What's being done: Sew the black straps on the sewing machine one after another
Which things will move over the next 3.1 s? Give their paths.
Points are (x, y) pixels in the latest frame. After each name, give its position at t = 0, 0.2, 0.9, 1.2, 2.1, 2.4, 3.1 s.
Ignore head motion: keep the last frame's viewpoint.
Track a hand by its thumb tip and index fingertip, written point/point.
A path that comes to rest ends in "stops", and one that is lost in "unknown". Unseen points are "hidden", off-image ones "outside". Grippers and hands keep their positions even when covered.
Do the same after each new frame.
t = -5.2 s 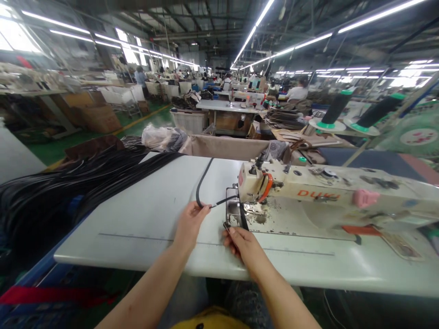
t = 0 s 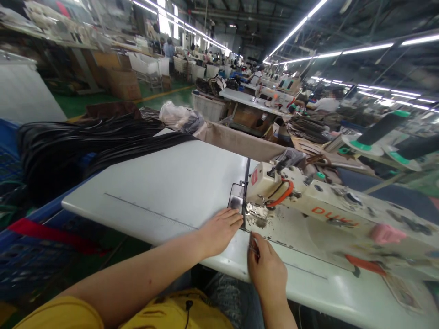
black strap: (246, 190) (246, 186) (248, 173) (249, 169) (225, 175) (222, 177) (223, 192)
left hand: (235, 230)/(244, 221) (233, 227)/(244, 218) (233, 212)/(243, 210) (242, 198)/(248, 198) (235, 203)/(238, 205) (235, 209)/(237, 209) (240, 219)/(241, 216)

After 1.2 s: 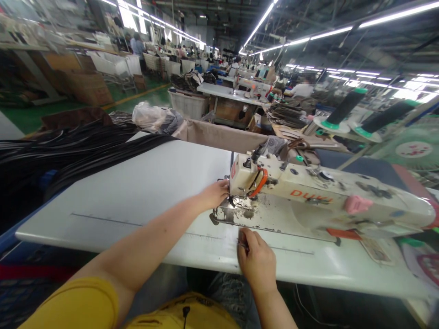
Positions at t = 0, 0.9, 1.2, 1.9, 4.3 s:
black strap: (232, 163) (208, 172) (206, 175) (208, 189) (217, 254)
thread snips: (245, 243) (244, 245) (243, 246) (242, 246) outside
left hand: (228, 193)/(235, 192) (222, 199)/(225, 200) (222, 205)/(224, 204) (229, 213)/(229, 210) (232, 237)/(231, 223)
right hand: (247, 243)/(241, 232) (246, 241)/(241, 233) (246, 241)/(241, 233) (246, 242)/(240, 234) outside

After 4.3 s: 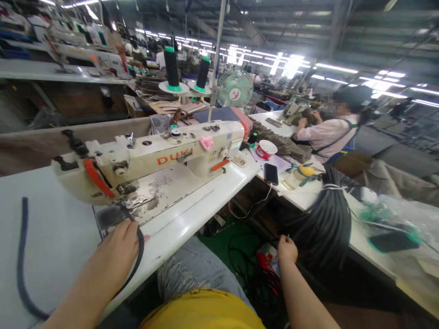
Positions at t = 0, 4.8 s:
left hand: (142, 236)/(139, 224) (127, 224)/(131, 212)

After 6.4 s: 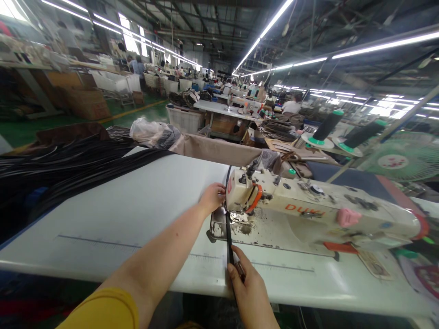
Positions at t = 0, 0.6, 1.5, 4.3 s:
black strap: (228, 174) (203, 178) (170, 204) hidden
black strap: (230, 251) (228, 235) (229, 239) hidden
thread snips: (239, 270) (235, 259) (200, 237) hidden
left hand: (225, 197)/(227, 196) (210, 195)/(205, 198) (176, 239)/(174, 238) (215, 246)/(224, 226)
right hand: (232, 264)/(231, 246) (226, 250)/(223, 250) (197, 227)/(194, 239) unknown

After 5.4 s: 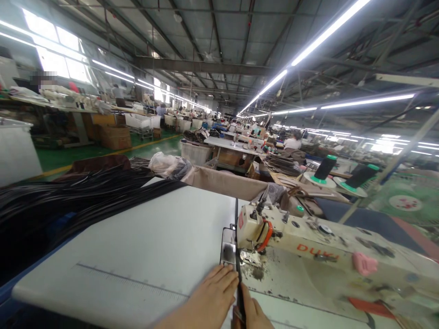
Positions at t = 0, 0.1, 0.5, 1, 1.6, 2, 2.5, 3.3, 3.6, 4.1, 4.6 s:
black strap: (239, 270) (239, 271) (238, 271) (235, 227) (236, 214) (237, 212) (235, 211) (216, 217) (215, 223) (213, 229) (219, 236)
thread snips: hidden hidden (242, 319) (249, 321) (248, 326) (247, 326) (248, 328) outside outside outside outside
left hand: (235, 297)/(242, 278) (234, 296)/(242, 278) (232, 295)/(241, 279) (234, 285)/(238, 268) (221, 274)/(237, 261) (222, 261)/(235, 257) (236, 243)/(241, 241) (228, 253)/(230, 252) (227, 258)/(231, 258) (227, 266)/(231, 265) (231, 278)/(235, 272)

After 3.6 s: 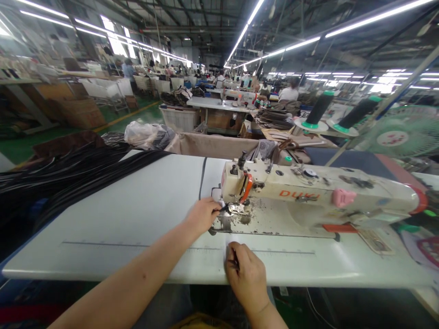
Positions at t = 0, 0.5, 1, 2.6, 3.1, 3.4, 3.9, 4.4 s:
black strap: (201, 185) (199, 190) (205, 195) (216, 252) (215, 251) (217, 253) (218, 252) (221, 252)
thread snips: (235, 262) (236, 262) (242, 261) outside outside outside outside outside
left hand: (218, 211)/(222, 211) (219, 218)/(222, 217) (222, 226)/(226, 221) (225, 241)/(223, 226) (223, 238)/(224, 227) (224, 238)/(225, 229) stops
right hand: (234, 252)/(229, 249) (235, 252)/(229, 249) (238, 253)/(232, 251) outside outside outside outside outside

